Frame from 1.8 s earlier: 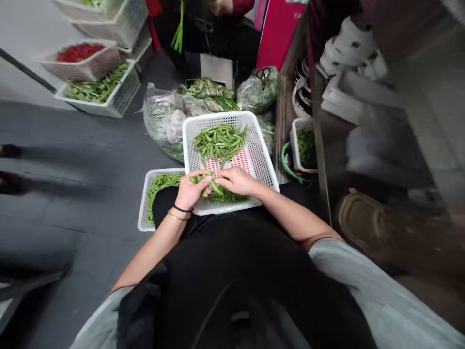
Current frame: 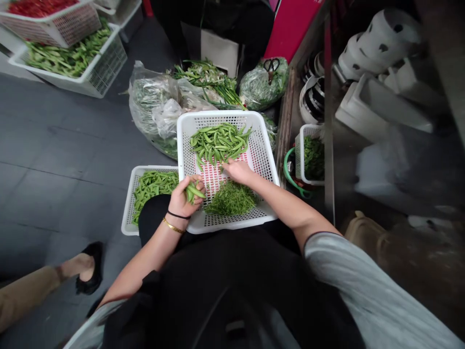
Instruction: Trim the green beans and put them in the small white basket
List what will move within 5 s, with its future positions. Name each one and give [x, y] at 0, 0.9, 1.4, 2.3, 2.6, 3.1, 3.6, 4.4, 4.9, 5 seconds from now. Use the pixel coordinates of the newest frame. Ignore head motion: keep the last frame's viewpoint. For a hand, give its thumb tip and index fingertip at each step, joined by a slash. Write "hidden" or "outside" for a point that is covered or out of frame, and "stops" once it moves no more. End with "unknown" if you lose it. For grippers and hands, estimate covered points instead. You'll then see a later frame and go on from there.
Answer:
bunch of green beans: [193, 192] [209, 208] [207, 207] [210, 216] [216, 218] [121, 176] hidden hidden hidden hidden
bunch of green beans: hidden hidden hidden hidden hidden hidden hidden [224, 236] [224, 221] [223, 222]
left hand: [191, 176]/[200, 180] [220, 198]/[217, 197] [217, 197]/[214, 193] [224, 215]/[227, 212] [230, 221]/[224, 218] [135, 170]/[132, 171] unknown
right hand: [228, 170]/[227, 167] [226, 212]/[236, 214] [232, 203]/[232, 203] [231, 207]/[227, 202] [227, 213]/[229, 209] [239, 184]/[242, 179] [236, 180]/[239, 181] [234, 241]/[235, 240] [228, 220]/[229, 218] [226, 219]/[230, 222]

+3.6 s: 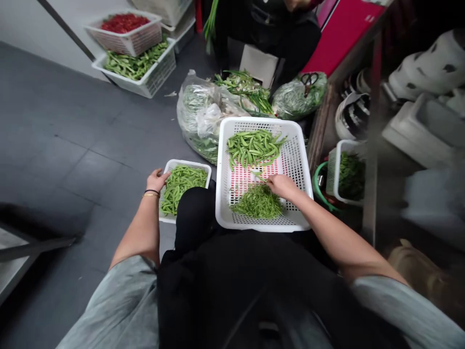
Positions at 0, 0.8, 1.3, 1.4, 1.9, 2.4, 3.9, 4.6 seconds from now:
bunch of green beans: hidden [266, 231] [264, 217] [264, 218] [232, 181] [245, 175] [245, 185] [249, 183]
right hand: [269, 183]/[270, 185] [278, 237]/[275, 237] [268, 218]/[267, 216] [267, 216]/[268, 220] [272, 202]/[271, 201] [259, 177]/[258, 174] [264, 162]/[265, 157] [256, 197]/[256, 196]

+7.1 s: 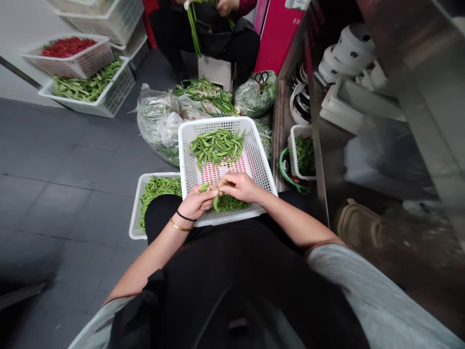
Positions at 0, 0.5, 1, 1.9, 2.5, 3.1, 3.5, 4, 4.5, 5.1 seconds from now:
bunch of green beans: [204, 188] [191, 182] [212, 191] [201, 181] [204, 199] [203, 197] [202, 199] [209, 200] [188, 190] [204, 192]
single green bean: hidden hidden hidden [219, 179] [213, 201] [212, 201] [212, 205] [216, 205] [207, 193] hidden
left hand: [219, 192]/[218, 194] [205, 178]/[201, 180] [224, 193]/[221, 197] [215, 180]/[211, 183] [216, 195]/[216, 198] [215, 194]/[215, 196] [215, 198]/[217, 198] [219, 199]/[219, 204] [202, 187]/[200, 187] [218, 191]/[212, 198]
right hand: [220, 187]/[222, 189] [230, 181]/[231, 178] [221, 187]/[225, 192] [222, 181]/[225, 179] [219, 194]/[223, 197] [218, 191]/[222, 194] [220, 195]/[222, 195] [222, 198]/[229, 200] [226, 196]/[228, 192] [221, 192]/[223, 195]

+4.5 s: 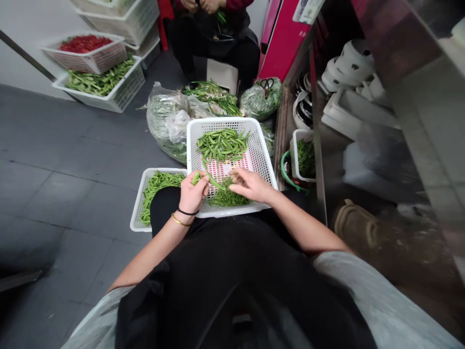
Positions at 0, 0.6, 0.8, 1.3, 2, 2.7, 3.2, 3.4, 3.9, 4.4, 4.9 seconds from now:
bunch of green beans: [197, 179] [211, 182] [183, 172] [198, 175] [209, 196] [206, 193] [187, 178] [197, 182] [208, 186] [211, 198] [206, 196]
single green bean: hidden hidden hidden [228, 165] [221, 196] [222, 190] hidden hidden hidden hidden hidden
single green bean: hidden hidden hidden hidden hidden hidden hidden hidden [223, 185] [221, 199] [216, 198]
left hand: [209, 177]/[208, 178] [224, 182]/[218, 189] [192, 162]/[191, 168] [212, 174]/[209, 177] [220, 187]/[218, 189] [221, 198]/[218, 199] [194, 170]/[194, 174] [201, 173]/[203, 177] [220, 181]/[219, 185] [224, 193]/[221, 198] [220, 193]/[219, 195]
right hand: [232, 187]/[233, 184] [227, 183]/[228, 187] [235, 183]/[237, 180] [234, 167]/[236, 171] [227, 185]/[230, 188] [224, 188]/[229, 196] [235, 188]/[236, 185] [224, 160]/[230, 162] [225, 192]/[228, 197] [224, 188]/[229, 194] [228, 188]/[228, 188]

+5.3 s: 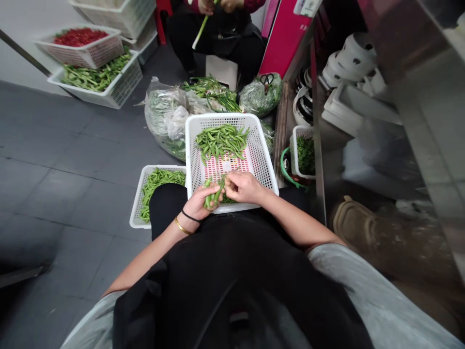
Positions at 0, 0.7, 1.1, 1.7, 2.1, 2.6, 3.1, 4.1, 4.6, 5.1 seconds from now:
bunch of green beans: [209, 195] [195, 188] [198, 176] [191, 179] [204, 184] [204, 192] [214, 194] [197, 178] [206, 191] [189, 179]
single green bean: [219, 191] [215, 185] [210, 182] hidden hidden hidden hidden hidden hidden hidden
single green bean: hidden hidden hidden hidden hidden hidden hidden [229, 168] [216, 203] [208, 182]
left hand: [220, 188]/[217, 192] [208, 187]/[206, 185] [209, 176]/[204, 176] [203, 173]/[199, 179] [217, 178]/[211, 182] [216, 194]/[218, 193] [225, 201]/[218, 200] [211, 177]/[207, 176] [221, 196]/[218, 188] [204, 177]/[196, 175]
right hand: [230, 187]/[232, 189] [222, 189]/[227, 194] [227, 179]/[228, 184] [238, 161]/[240, 160] [219, 192]/[222, 189] [231, 185]/[232, 189] [222, 196]/[229, 199] [229, 172]/[230, 176] [222, 186]/[229, 191] [241, 176]/[242, 174]

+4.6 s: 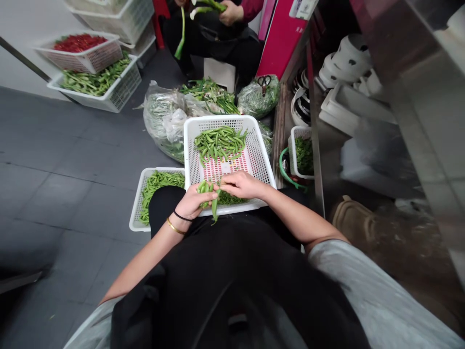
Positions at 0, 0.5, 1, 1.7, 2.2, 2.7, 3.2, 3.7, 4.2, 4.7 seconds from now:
bunch of green beans: [205, 193] [187, 181] [209, 189] [188, 181] [197, 190] [205, 188] [202, 194] [205, 197] [211, 194] [176, 176]
single green bean: [215, 205] [207, 184] hidden hidden hidden hidden hidden hidden hidden hidden
left hand: [220, 197]/[217, 190] [202, 179]/[195, 177] [222, 198]/[214, 195] [196, 174]/[194, 179] [205, 184]/[201, 187] [216, 181]/[212, 182] [212, 184]/[209, 185] [216, 191]/[215, 191] [220, 202]/[218, 198] [182, 169]/[183, 168]
right hand: [221, 188]/[228, 193] [239, 178]/[240, 176] [219, 189]/[225, 190] [231, 159]/[231, 158] [236, 160]/[236, 159] [219, 183]/[223, 185] [224, 191]/[225, 194] [231, 177]/[233, 182] [224, 196]/[227, 198] [234, 183]/[241, 186]

